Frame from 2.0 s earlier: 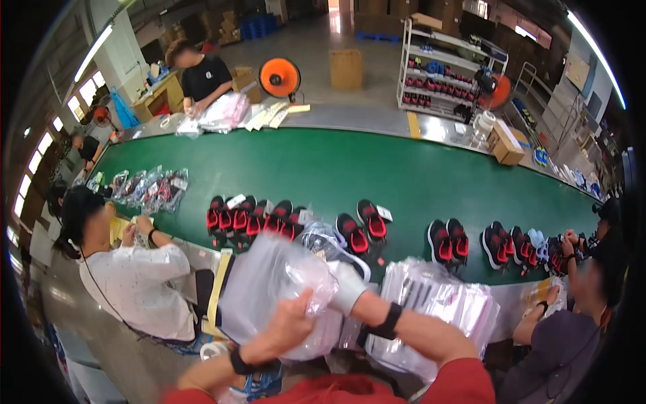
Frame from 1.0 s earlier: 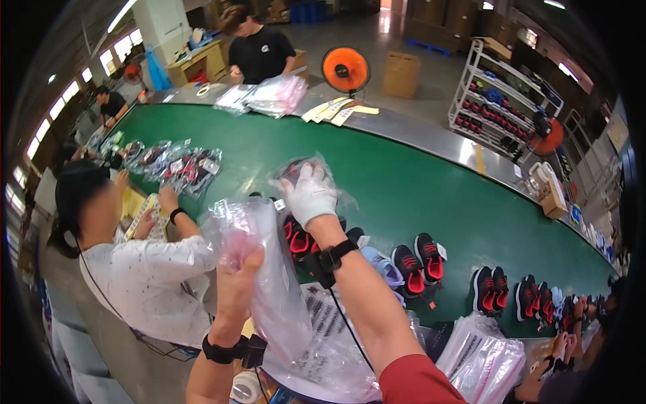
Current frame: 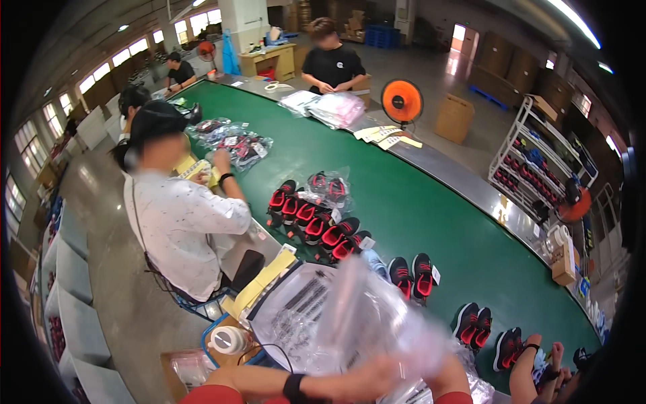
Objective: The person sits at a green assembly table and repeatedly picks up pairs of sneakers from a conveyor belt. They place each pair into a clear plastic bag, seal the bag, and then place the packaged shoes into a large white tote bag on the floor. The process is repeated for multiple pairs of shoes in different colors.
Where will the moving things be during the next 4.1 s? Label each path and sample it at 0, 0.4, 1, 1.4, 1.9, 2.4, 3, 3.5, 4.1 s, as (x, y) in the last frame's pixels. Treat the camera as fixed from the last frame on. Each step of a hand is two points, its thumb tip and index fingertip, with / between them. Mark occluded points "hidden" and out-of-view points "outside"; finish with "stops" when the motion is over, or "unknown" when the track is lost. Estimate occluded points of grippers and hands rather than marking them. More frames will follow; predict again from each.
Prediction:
bunch of clear plastic bags: (378, 323) (297, 281) (251, 294) (255, 278) (298, 265) (422, 292) (410, 261) (359, 326) (393, 271)
pair of black and red sneakers: (285, 200) (285, 200) (277, 201) (298, 187) (344, 291) (344, 332) (369, 323) (393, 300) hidden
clear plastic bag: (338, 272) (331, 284) (276, 289) (282, 283) hidden hidden (361, 299) (394, 289) hidden
left hand: (398, 370)/(419, 356) (290, 265)/(291, 257) (252, 311)/(251, 302) (249, 272)/(251, 266) (316, 259)/(320, 250) (404, 303)/(401, 296) (402, 292)/(404, 287) (373, 365)/(388, 355) (397, 314)/(401, 303)
right hand: (346, 304)/(348, 299) (324, 305)/(321, 300) (263, 220)/(273, 210) (296, 182)/(293, 179) (355, 329)/(366, 319) (365, 365)/(372, 357) (339, 347)/(344, 342) (366, 333)/(367, 324) (353, 273)/(353, 263)

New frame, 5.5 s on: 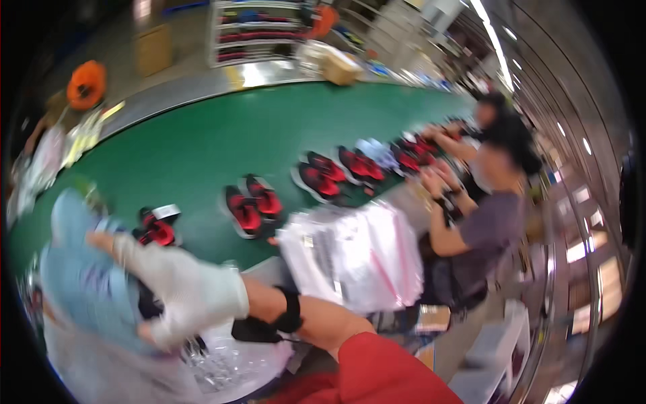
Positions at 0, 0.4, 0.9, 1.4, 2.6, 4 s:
bunch of clear plastic bags: (111, 369) (322, 302) (387, 327) (396, 349) (206, 367) (128, 375)
pair of light blue sneakers: (91, 273) (430, 355) (424, 371) hidden hidden hidden
pair of black and red sneakers: (252, 204) (252, 204) (252, 204) (252, 204) (252, 204) (187, 236)
clear plastic bag: hidden hidden hidden hidden (208, 313) (154, 359)
left hand: (124, 398)/(94, 382) (363, 325)/(346, 310) (391, 332)/(383, 321) (404, 357)/(393, 343) (239, 389)/(234, 380) (125, 391)/(121, 385)
right hand: (150, 312)/(113, 225) (416, 379)/(410, 350) (410, 373)/(420, 374) (405, 376)/(389, 364) (204, 317)/(197, 311) (173, 269)/(175, 257)

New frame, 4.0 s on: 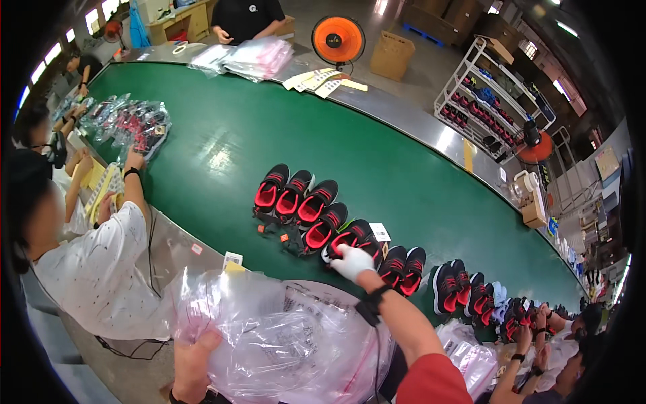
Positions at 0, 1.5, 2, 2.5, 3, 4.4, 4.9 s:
bunch of clear plastic bags: (237, 323) (415, 249) (444, 315) (430, 296) (403, 365) (307, 336) (445, 354)
pair of black and red sneakers: (351, 242) (427, 363) (409, 362) (393, 361) (430, 310) (155, 165) (155, 165)
clear plastic bag: (293, 338) (348, 294) (360, 322) (372, 354) (410, 299) (152, 166) (152, 166)
clear plastic bag: hidden hidden hidden hidden hidden (355, 351) (377, 324)
left hand: (216, 333)/(209, 319) (427, 261)/(423, 255) (424, 360)/(437, 352) (457, 337)/(462, 328) (409, 398)/(424, 387) (310, 315)/(305, 297) (433, 387)/(451, 376)
right hand: (331, 262)/(338, 253) outside/(406, 396) (398, 368)/(395, 356) outside/(374, 398) (420, 348)/(413, 344) (379, 330)/(382, 331) (400, 346)/(401, 332)

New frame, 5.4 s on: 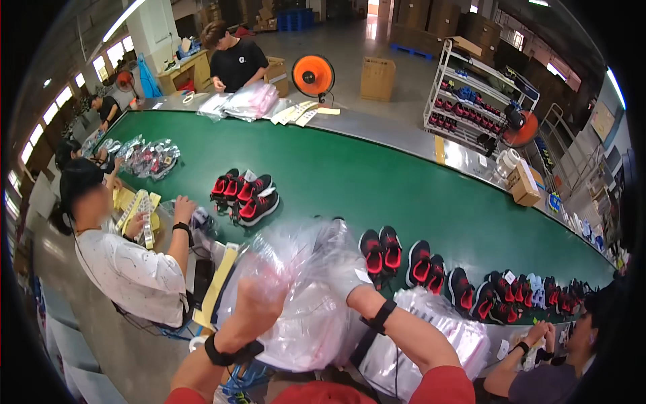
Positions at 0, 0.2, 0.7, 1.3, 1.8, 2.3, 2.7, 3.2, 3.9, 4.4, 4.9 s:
bunch of clear plastic bags: (288, 278) (230, 243) (204, 251) (257, 228) (325, 199) (346, 269) (310, 256) (269, 242) (388, 319) (260, 253) (257, 251)
pair of black and red sneakers: (432, 276) (432, 276) (318, 238) (401, 230) (345, 276) hidden hidden hidden (273, 209) stops
clear plastic bag: (333, 263) (272, 276) (254, 286) (298, 246) (308, 250) (298, 234) (291, 222) (283, 208) stops
pair of black and red sneakers: (381, 250) (381, 250) (381, 250) (381, 250) (381, 250) (381, 250) (381, 250) (381, 250) (381, 250) (381, 250) (344, 233)
left hand: (282, 274)/(285, 269) (229, 246)/(229, 245) (190, 263)/(183, 252) (265, 211)/(265, 207) (381, 234)/(384, 225) (365, 315)/(374, 308) (334, 301)/(340, 281) (272, 231)/(281, 228) (384, 365)/(393, 354) (242, 247)/(231, 228) (247, 252)/(239, 237)
right hand: (321, 287)/(321, 277) (282, 296)/(280, 294) (290, 261)/(301, 254) (438, 247)/(411, 231) (335, 330)/(348, 314) (335, 287)/(339, 267) (311, 252)/(314, 238) (284, 255)/(284, 254) (364, 296)/(355, 285) (353, 243)/(352, 233) (343, 253)/(349, 246)

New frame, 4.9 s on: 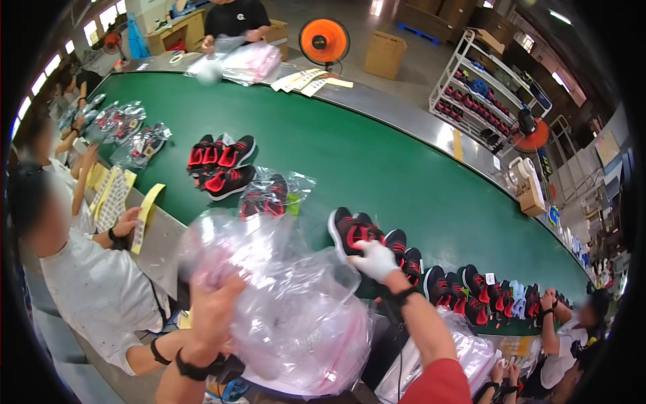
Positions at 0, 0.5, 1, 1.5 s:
bunch of clear plastic bags: (252, 273) (366, 250) (463, 323) (405, 288)
pair of black and red sneakers: (353, 234) (384, 296) (405, 283) (425, 272)
clear plastic bag: (313, 293) (401, 256) (469, 326) (408, 271)
left hand: (239, 277)/(226, 249) (383, 282)/(392, 266) (456, 342)/(472, 329) (397, 332)/(402, 307)
right hand: (350, 258)/(355, 247) (402, 337)/(407, 324) (394, 356)/(396, 345) (366, 273)/(367, 263)

